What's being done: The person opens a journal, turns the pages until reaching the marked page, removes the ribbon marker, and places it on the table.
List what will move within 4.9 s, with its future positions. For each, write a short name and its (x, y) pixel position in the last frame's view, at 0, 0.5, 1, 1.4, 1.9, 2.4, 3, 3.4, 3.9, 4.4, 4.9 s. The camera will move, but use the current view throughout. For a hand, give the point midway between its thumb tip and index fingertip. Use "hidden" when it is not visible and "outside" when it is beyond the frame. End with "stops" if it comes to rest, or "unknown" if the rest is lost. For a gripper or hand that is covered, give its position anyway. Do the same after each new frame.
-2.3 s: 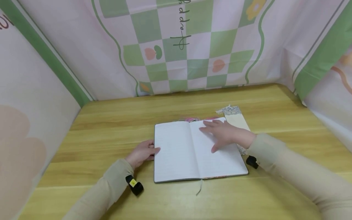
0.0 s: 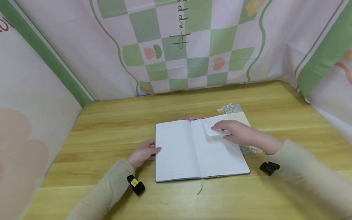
right hand: (225, 133) (221, 130) (204, 136) (196, 156) (196, 166) (206, 152) (216, 136) (220, 128) (220, 128) (220, 130) (222, 137)

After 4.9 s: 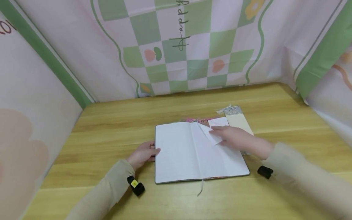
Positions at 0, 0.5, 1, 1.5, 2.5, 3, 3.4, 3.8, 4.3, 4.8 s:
red bookmark with patterned ends: (203, 122) (203, 122) (203, 122) (203, 122) (203, 122) (203, 122) (203, 122) (209, 148) stops
right hand: (222, 138) (220, 138) (212, 132) (195, 158) (197, 165) (205, 142) (211, 136) (215, 131) stops

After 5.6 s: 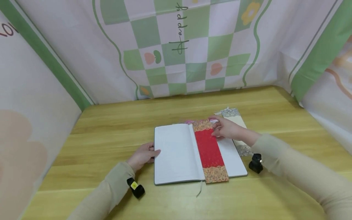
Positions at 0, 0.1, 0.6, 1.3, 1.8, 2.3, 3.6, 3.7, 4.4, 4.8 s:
red bookmark with patterned ends: (210, 149) (210, 149) (233, 122) (262, 122) (258, 127) (257, 127) (257, 124) stops
right hand: (218, 126) (219, 125) (243, 99) (269, 101) (263, 108) (261, 110) (223, 128) (222, 129) (217, 130) (217, 130)

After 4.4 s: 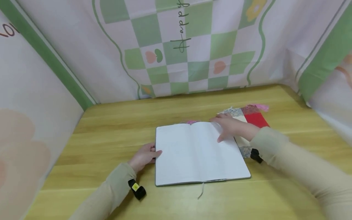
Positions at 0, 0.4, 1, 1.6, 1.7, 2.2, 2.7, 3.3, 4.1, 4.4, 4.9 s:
right hand: (220, 130) (220, 131) (222, 133) (231, 123) (233, 123) (224, 123) (199, 156) (199, 167) (219, 137) (220, 132) (221, 129)

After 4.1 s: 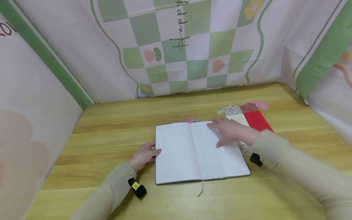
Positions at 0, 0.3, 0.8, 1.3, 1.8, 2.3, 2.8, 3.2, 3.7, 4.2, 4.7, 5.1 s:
right hand: (218, 135) (220, 130) (221, 128) (221, 129) (222, 132) (223, 136) (214, 128) (198, 152) (194, 165) (195, 166) (210, 135) (214, 128)

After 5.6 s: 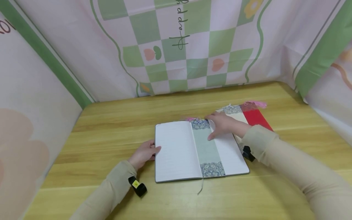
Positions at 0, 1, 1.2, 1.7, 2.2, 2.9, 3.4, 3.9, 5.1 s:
pale green bookmark with patterned ends: (207, 148) (207, 148) (207, 148) (207, 147) (207, 147) (208, 147) (209, 152) (230, 147) (292, 121)
right hand: (213, 128) (214, 129) (214, 128) (214, 128) (215, 128) (214, 127) (217, 128) (230, 119) (296, 95)

